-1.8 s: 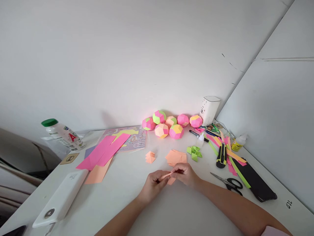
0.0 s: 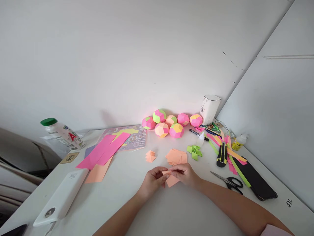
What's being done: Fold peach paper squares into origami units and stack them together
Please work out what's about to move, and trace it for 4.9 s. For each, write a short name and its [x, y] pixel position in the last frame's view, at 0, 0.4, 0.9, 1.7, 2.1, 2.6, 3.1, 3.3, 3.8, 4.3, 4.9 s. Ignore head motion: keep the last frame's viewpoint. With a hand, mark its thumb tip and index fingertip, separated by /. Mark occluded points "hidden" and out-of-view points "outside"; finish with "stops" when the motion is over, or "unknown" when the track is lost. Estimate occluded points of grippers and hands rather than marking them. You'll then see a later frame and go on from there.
left hand: [170, 174]/[168, 171] [170, 173]/[169, 175] [169, 173]/[168, 178] [162, 167]/[161, 173] [168, 175]/[166, 178] [166, 172]/[165, 174] [168, 174]/[166, 178] [164, 169]/[163, 174] [162, 165]/[161, 171] [165, 168]/[163, 166] [165, 170]/[163, 165]
right hand: [171, 172]/[168, 172] [170, 174]/[168, 176] [171, 174]/[169, 176] [172, 173]/[170, 175] [170, 176]/[169, 178] [171, 174]/[170, 177] [175, 176]/[176, 177] [176, 171]/[178, 172] [172, 170]/[176, 171] [172, 170]/[175, 169] [170, 176]/[172, 175]

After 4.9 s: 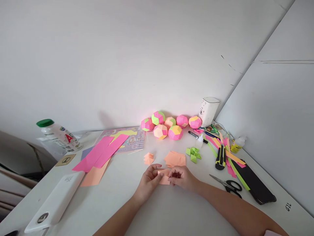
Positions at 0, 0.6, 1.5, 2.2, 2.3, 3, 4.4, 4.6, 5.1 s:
left hand: [163, 173]/[161, 167] [165, 175]/[162, 175] [165, 177]/[166, 168] [167, 176]/[169, 174] [167, 176]/[170, 173] [167, 177]/[169, 179] [168, 176]/[168, 181] stops
right hand: [168, 179]/[170, 178] [168, 178]/[171, 181] [170, 175]/[172, 177] [170, 174]/[168, 172] [170, 174]/[168, 172] [170, 175]/[168, 176] [171, 173]/[169, 172] [171, 174]/[168, 176] [170, 176]/[168, 177]

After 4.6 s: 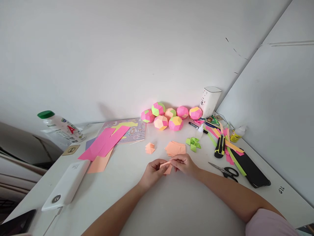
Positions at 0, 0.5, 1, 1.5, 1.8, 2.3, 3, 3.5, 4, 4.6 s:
left hand: [169, 164]/[169, 167] [169, 165]/[168, 168] [167, 163]/[168, 164] [167, 163]/[166, 168] [166, 163]/[167, 168] [168, 165]/[166, 168] [168, 163]/[166, 167] [168, 166]/[164, 171] [167, 165]/[165, 169] [163, 158]/[165, 159]

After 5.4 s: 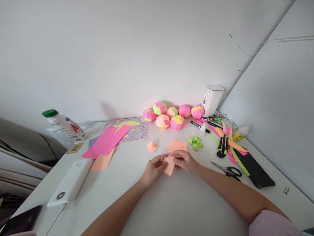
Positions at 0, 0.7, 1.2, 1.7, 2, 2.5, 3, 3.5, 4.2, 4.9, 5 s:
peach paper square: [169, 165] [169, 166] [169, 161] [169, 158] [168, 160] [168, 160] [169, 162] [169, 161] stops
left hand: [167, 163]/[169, 156] [169, 164]/[170, 157] [170, 164]/[170, 158] [170, 161]/[171, 168] [166, 157]/[167, 167] [168, 159]/[170, 167] [171, 165]/[171, 169] [171, 162]/[171, 168] [171, 163]/[169, 170] stops
right hand: [173, 160]/[171, 156] [173, 161]/[170, 157] [173, 159]/[175, 161] [173, 163]/[174, 167] [172, 165]/[171, 168] [172, 164]/[169, 165] [171, 164]/[174, 165] [171, 165]/[173, 164] [173, 161]/[175, 162] [173, 161]/[173, 153] [172, 162]/[174, 160]

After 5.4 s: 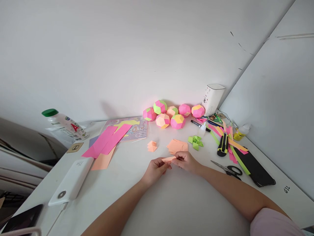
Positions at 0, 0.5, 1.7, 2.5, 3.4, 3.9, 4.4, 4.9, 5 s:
peach paper square: [169, 159] [169, 160] [171, 163] [170, 161] [168, 155] [172, 158] [173, 164] [173, 166] [173, 167]
left hand: [172, 161]/[171, 166] [172, 163]/[168, 171] [174, 166]/[173, 171] [173, 165]/[166, 170] [168, 157]/[161, 161] [171, 160]/[171, 166] [172, 163]/[166, 167] [171, 164]/[171, 162] [171, 165]/[174, 160]
right hand: [173, 160]/[179, 163] [172, 161]/[179, 163] [176, 167]/[177, 167] [174, 164]/[178, 165] [178, 157]/[180, 158] [174, 160]/[175, 159] [172, 162]/[180, 163] stops

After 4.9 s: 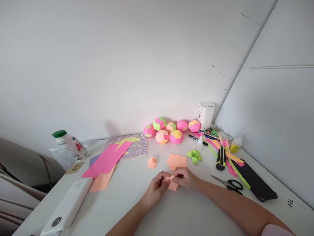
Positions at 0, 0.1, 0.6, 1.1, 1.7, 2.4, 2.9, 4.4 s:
right hand: [172, 179]/[176, 182] [172, 179]/[175, 181] [172, 179]/[174, 179] [172, 177]/[174, 175] [173, 178]/[174, 177] [174, 173]/[175, 176] [172, 177]/[170, 177] [173, 178]/[173, 183]

